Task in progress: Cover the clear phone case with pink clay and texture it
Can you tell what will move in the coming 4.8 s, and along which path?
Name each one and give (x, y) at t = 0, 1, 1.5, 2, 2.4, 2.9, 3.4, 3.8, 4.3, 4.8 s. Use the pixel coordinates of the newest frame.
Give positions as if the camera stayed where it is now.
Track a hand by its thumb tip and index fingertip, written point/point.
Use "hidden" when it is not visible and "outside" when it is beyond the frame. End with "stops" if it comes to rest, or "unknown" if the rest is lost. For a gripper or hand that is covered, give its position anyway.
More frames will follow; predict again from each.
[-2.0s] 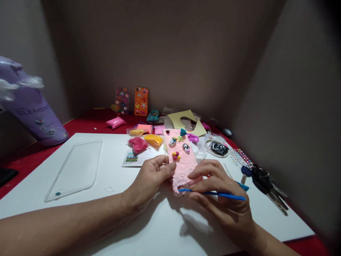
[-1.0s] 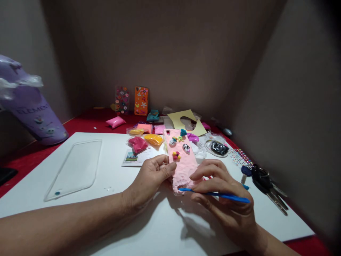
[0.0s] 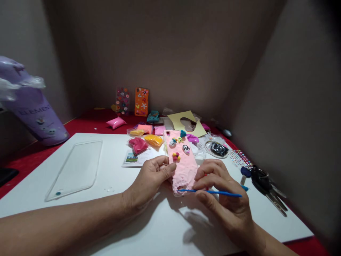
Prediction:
pink clay-covered phone case: (181, 163) (179, 161) (180, 156) stops
left hand: (181, 163)/(177, 171) (177, 161)/(173, 169) (176, 156)/(172, 166) (176, 154)/(172, 164) (175, 154)/(173, 162) (175, 154)/(173, 162) (176, 153)/(171, 163) (177, 153)/(170, 165) stops
right hand: (199, 190)/(197, 194) (202, 191)/(203, 196) (202, 187)/(203, 189) (199, 189)/(198, 189) (199, 194)/(194, 191) (202, 191)/(195, 188) (206, 192)/(199, 194) (205, 193)/(197, 194) (204, 192)/(196, 194) (205, 189)/(199, 190)

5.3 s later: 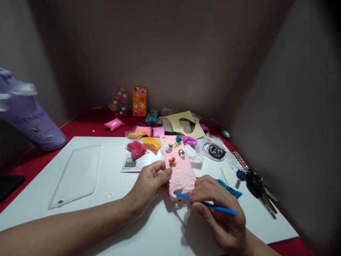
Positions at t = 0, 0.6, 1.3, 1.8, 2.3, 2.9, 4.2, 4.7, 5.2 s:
blue plastic sculpting tool: (205, 204) (211, 193) (210, 198) (211, 199) (209, 201) (213, 201) (215, 196) stops
left hand: (174, 167)/(168, 179) (175, 169)/(172, 177) (176, 170)/(169, 180) (177, 170)/(171, 179) (178, 171)/(170, 182) (179, 172)/(170, 182) (176, 169)/(176, 177) stops
right hand: (198, 202)/(195, 209) (203, 193)/(202, 200) (199, 198)/(198, 201) (200, 199)/(199, 203) (197, 200)/(196, 206) (200, 198)/(198, 203) (203, 195)/(201, 200) stops

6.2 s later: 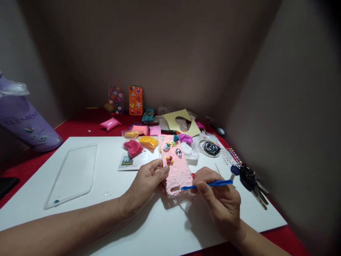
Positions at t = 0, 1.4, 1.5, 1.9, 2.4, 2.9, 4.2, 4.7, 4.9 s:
blue plastic sculpting tool: (207, 185) (205, 189) (205, 190) (207, 190) (208, 189) (205, 190) stops
left hand: (172, 166)/(171, 174) (172, 166)/(172, 174) (172, 166)/(172, 174) (172, 166)/(170, 175) (172, 166)/(169, 176) (173, 167)/(172, 175) (175, 168)/(169, 178) stops
right hand: (200, 184)/(198, 191) (196, 190)/(193, 195) (196, 191)/(194, 197) (198, 190)/(196, 196) (198, 188)/(196, 194) (196, 190)/(193, 195) stops

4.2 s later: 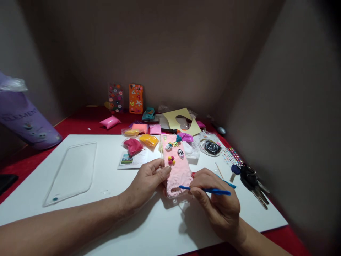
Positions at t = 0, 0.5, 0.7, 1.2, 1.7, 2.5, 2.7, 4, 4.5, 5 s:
blue plastic sculpting tool: (205, 190) (205, 191) (205, 191) (204, 191) (203, 192) (202, 193) (201, 193) (199, 195) stops
left hand: (175, 166)/(169, 177) (174, 167)/(169, 179) (175, 167)/(168, 179) (175, 168)/(170, 179) (175, 170)/(168, 179) (176, 171)/(169, 181) (177, 172)/(173, 181) (178, 174)/(174, 184) stops
right hand: (194, 190)/(192, 196) (195, 191)/(193, 196) (194, 191)/(192, 196) (193, 191)/(191, 197) (191, 191)/(190, 196) (191, 194)/(189, 199) (191, 194)/(188, 199) (188, 195)/(185, 200) (186, 196)/(184, 202) (186, 196)/(184, 203)

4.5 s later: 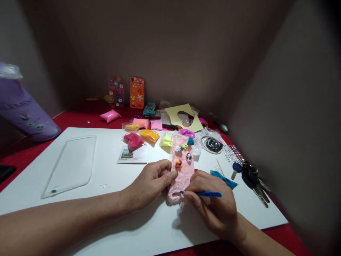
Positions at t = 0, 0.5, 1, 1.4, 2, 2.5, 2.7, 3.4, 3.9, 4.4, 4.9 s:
blue plastic sculpting tool: (201, 193) (201, 193) (201, 193) (200, 194) (208, 185) (206, 187) (208, 183) (208, 179) (208, 182) (208, 184) (208, 188)
left hand: (180, 171)/(174, 181) (179, 171)/(173, 182) (179, 172)/(173, 182) (180, 171)/(174, 181) (178, 168)/(172, 177) (177, 166)/(174, 175) (178, 165)/(172, 175) (177, 165)/(172, 174) (177, 165)/(171, 174) (175, 163)/(171, 174) (175, 163)/(170, 174)
right hand: (188, 193)/(185, 199) (187, 193)/(186, 200) (187, 193)/(184, 199) (188, 195)/(185, 199) (196, 185)/(195, 191) (196, 186)/(193, 193) (198, 184)/(195, 190) (199, 179)/(196, 183) (199, 181)/(197, 186) (200, 185)/(197, 192) (198, 188)/(195, 194)

